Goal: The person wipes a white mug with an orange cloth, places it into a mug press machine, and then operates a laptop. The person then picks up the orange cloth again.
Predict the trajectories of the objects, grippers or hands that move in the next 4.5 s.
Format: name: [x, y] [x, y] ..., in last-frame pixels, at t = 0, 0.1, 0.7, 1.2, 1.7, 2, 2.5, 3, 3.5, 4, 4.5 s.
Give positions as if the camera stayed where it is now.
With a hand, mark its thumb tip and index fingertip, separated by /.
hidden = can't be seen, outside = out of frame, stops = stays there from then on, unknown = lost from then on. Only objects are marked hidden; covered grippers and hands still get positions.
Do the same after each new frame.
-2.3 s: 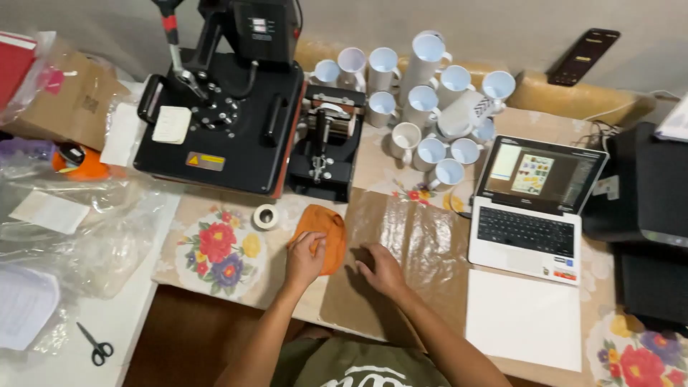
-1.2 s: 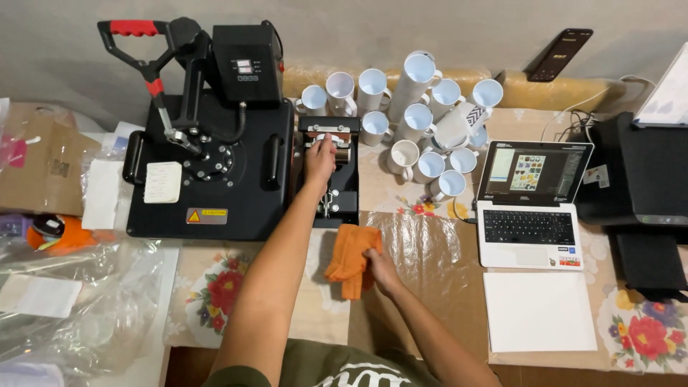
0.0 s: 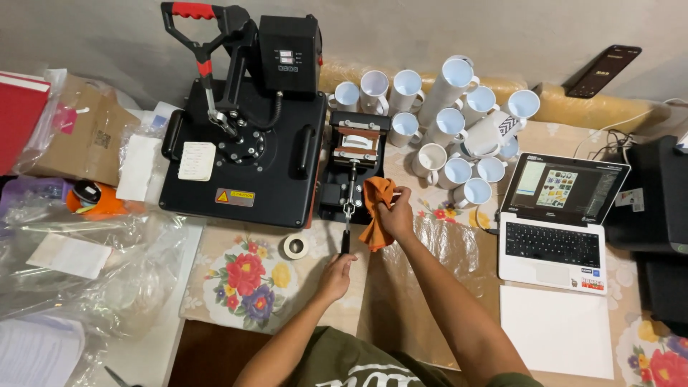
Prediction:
orange cloth: [376, 210] [378, 211] [364, 155] [358, 162] [385, 169] [408, 212] [402, 300] [388, 265] [386, 256] [392, 260] [385, 266]
white mug: [357, 142] [357, 142] [357, 142] [349, 146] [380, 153] [409, 182] [409, 266] [400, 233] [394, 224] [395, 223] [390, 218]
brown and white wrap sheet: hidden hidden hidden hidden hidden [396, 162] [396, 162] [396, 162] [399, 149] [407, 165] [325, 284]
left hand: [348, 263]/[358, 258] [350, 255]/[356, 253] [345, 262]/[355, 259] [342, 265]/[353, 265] [344, 267]/[352, 267] [347, 272]/[349, 269] [369, 269]/[371, 266] [398, 178]/[397, 175] [398, 173]/[393, 171] [388, 190]/[383, 184] [316, 299]/[316, 289]
right hand: [379, 205]/[394, 192] [382, 206]/[394, 193] [359, 140]/[363, 118] [350, 144]/[359, 138] [391, 161]/[395, 148] [416, 200]/[427, 190] [413, 289]/[423, 279] [398, 255]/[408, 248] [397, 245]/[408, 237] [399, 248]/[417, 237] [391, 247]/[404, 237]

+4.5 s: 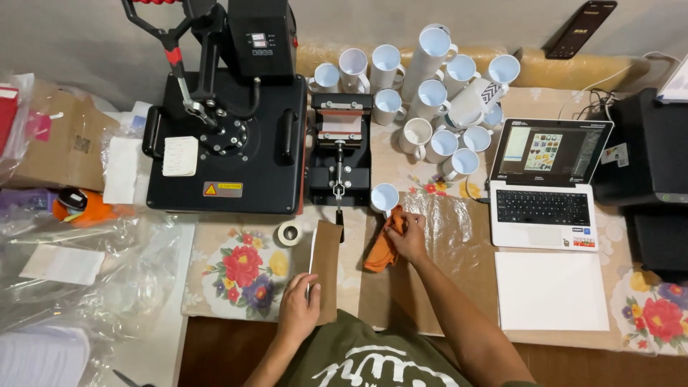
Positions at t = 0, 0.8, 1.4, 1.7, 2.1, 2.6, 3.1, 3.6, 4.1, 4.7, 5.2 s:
orange cloth: [383, 247] [363, 226] [367, 238] [369, 240] [385, 237] [476, 153] [455, 139] [407, 251] [378, 220] [376, 239] [408, 247]
white mug: [384, 199] [388, 180] [386, 187] [385, 193] [385, 206] [434, 153] [424, 153] [411, 219] [396, 190] [385, 201] [387, 202]
brown and white wrap sheet: [325, 270] [309, 289] [316, 278] [322, 274] [333, 262] [342, 265] [345, 266] [345, 263] [338, 270] [344, 262] [352, 260]
left hand: [317, 286]/[316, 276] [302, 305]/[301, 297] [308, 293]/[308, 285] [313, 291]/[314, 282] [320, 284]/[320, 276] [328, 286]/[327, 277] [332, 287]/[330, 277] [334, 283]/[331, 274] [329, 290]/[327, 281] [335, 283]/[333, 274] [340, 279]/[339, 270]
right hand: [387, 227]/[399, 217] [381, 205]/[382, 200] [360, 226]/[378, 202] [365, 223]/[376, 211] [400, 219]/[399, 213] [437, 165]/[435, 184] [426, 158]/[429, 168] [433, 220]/[432, 226] [399, 209]/[405, 209] [396, 222]/[396, 216] [426, 239]/[434, 227]

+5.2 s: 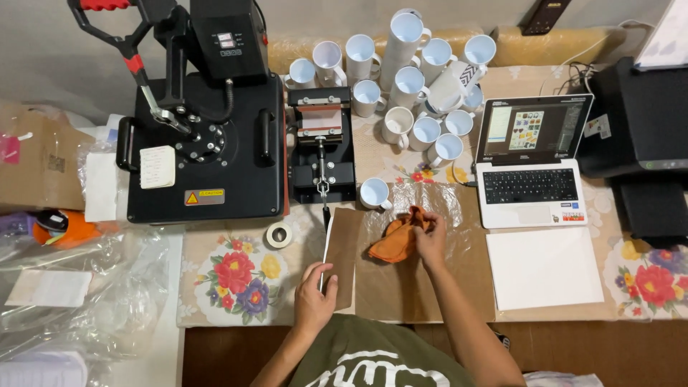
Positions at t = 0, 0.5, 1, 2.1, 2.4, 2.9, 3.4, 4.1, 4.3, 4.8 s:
orange cloth: [399, 239] [462, 265] [531, 265] [562, 265] stops
white mug: [446, 149] [446, 149] [446, 149] [446, 211] [435, 220] [430, 222] [428, 217] [444, 190] [440, 194] [440, 202]
brown and white wrap sheet: [342, 257] [398, 241] [414, 228] [419, 217] [435, 201] [420, 209] [421, 207] [429, 200] [425, 202] [426, 208]
left hand: [333, 277]/[332, 268] [381, 256]/[380, 247] [400, 237]/[401, 231] [406, 217]/[409, 218] [405, 217]/[411, 216] [402, 219]/[409, 210] [394, 211]/[408, 203] [421, 194]/[418, 174] [430, 205]/[412, 174] [442, 203]/[423, 184]
right hand: [418, 229]/[424, 216] [468, 253]/[474, 240] [467, 231]/[473, 223] [457, 216]/[458, 211] [442, 224]/[443, 219] [437, 223]/[439, 220] [440, 218]/[442, 214] [451, 183]/[451, 191] [449, 187]/[448, 192] [443, 197]/[445, 200]

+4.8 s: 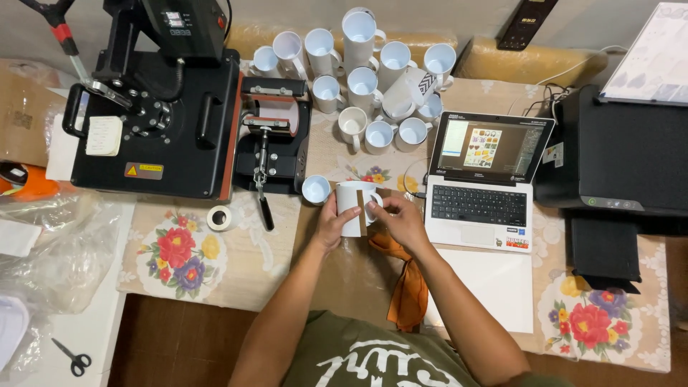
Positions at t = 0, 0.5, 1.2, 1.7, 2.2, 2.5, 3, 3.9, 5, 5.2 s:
white mug: [356, 207] [353, 211] [355, 212] [354, 213] [353, 210] [355, 211] [357, 215] [360, 218] [370, 197] [345, 190]
brown and white wrap sheet: [351, 212] [351, 216] [354, 218] [355, 218] [355, 216] [356, 218] [358, 220] [360, 224] [369, 202] [345, 194]
left hand: [365, 209]/[355, 187] [369, 212]/[351, 179] [374, 217]/[357, 181] [373, 220]/[361, 195] [370, 221]/[358, 194] [371, 218]/[359, 195] [374, 217]/[361, 194] [383, 222]/[364, 201] [329, 257]/[324, 244] [275, 230]/[273, 218]
right hand: [368, 203]/[374, 206] [368, 212]/[377, 205] [372, 208]/[378, 205] [364, 215]/[374, 207] [371, 214]/[382, 215] [368, 213]/[380, 215] [365, 215]/[377, 217] [372, 226]/[383, 215] [379, 205]/[394, 205] [354, 198]/[369, 199]

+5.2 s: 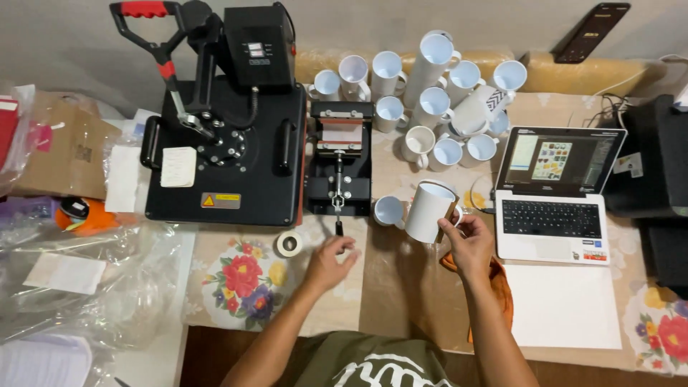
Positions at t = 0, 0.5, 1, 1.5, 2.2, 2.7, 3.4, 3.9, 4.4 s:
white mug: [431, 212] [410, 202] [394, 172] [388, 160] [376, 148] [348, 138] stops
brown and white wrap sheet: [429, 216] [409, 208] [396, 179] [392, 165] [373, 149] [343, 137] stops
left hand: [356, 255]/[354, 243] [296, 93]/[265, 66] [298, 91]/[271, 67] [301, 94]/[269, 69] [350, 250]/[326, 236] [348, 240]/[340, 238] stops
right hand: [441, 220]/[455, 220] [422, 212]/[437, 211] [402, 179]/[418, 176] [397, 167]/[407, 157] [388, 157]/[390, 149] [382, 155]/[385, 146] [381, 154]/[384, 144] stops

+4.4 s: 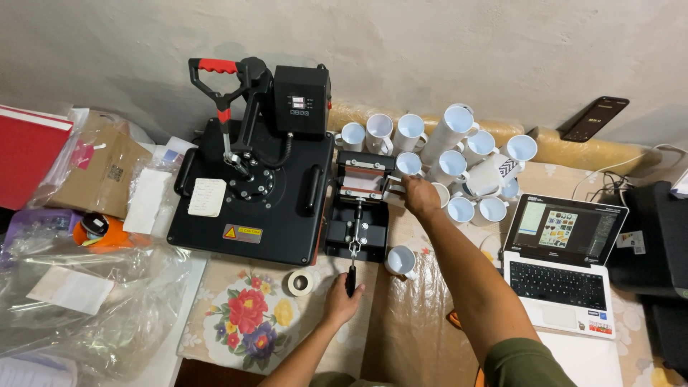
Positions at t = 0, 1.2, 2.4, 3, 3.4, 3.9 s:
orange cloth: [454, 319] [454, 319] [454, 319] [492, 335] [491, 352] [450, 323]
mug press lever with black grip: [350, 282] [351, 281] [351, 287] [358, 200] stops
left hand: [363, 284]/[351, 276] [362, 285]/[349, 274] [368, 296]/[353, 291] [374, 199]/[363, 182] [373, 194]/[360, 169] [442, 356]/[431, 339]
right hand: [403, 198]/[405, 189] [397, 193]/[394, 185] [363, 184]/[361, 172] [473, 313]/[485, 305] [490, 337]/[497, 332] [439, 334]/[434, 326]

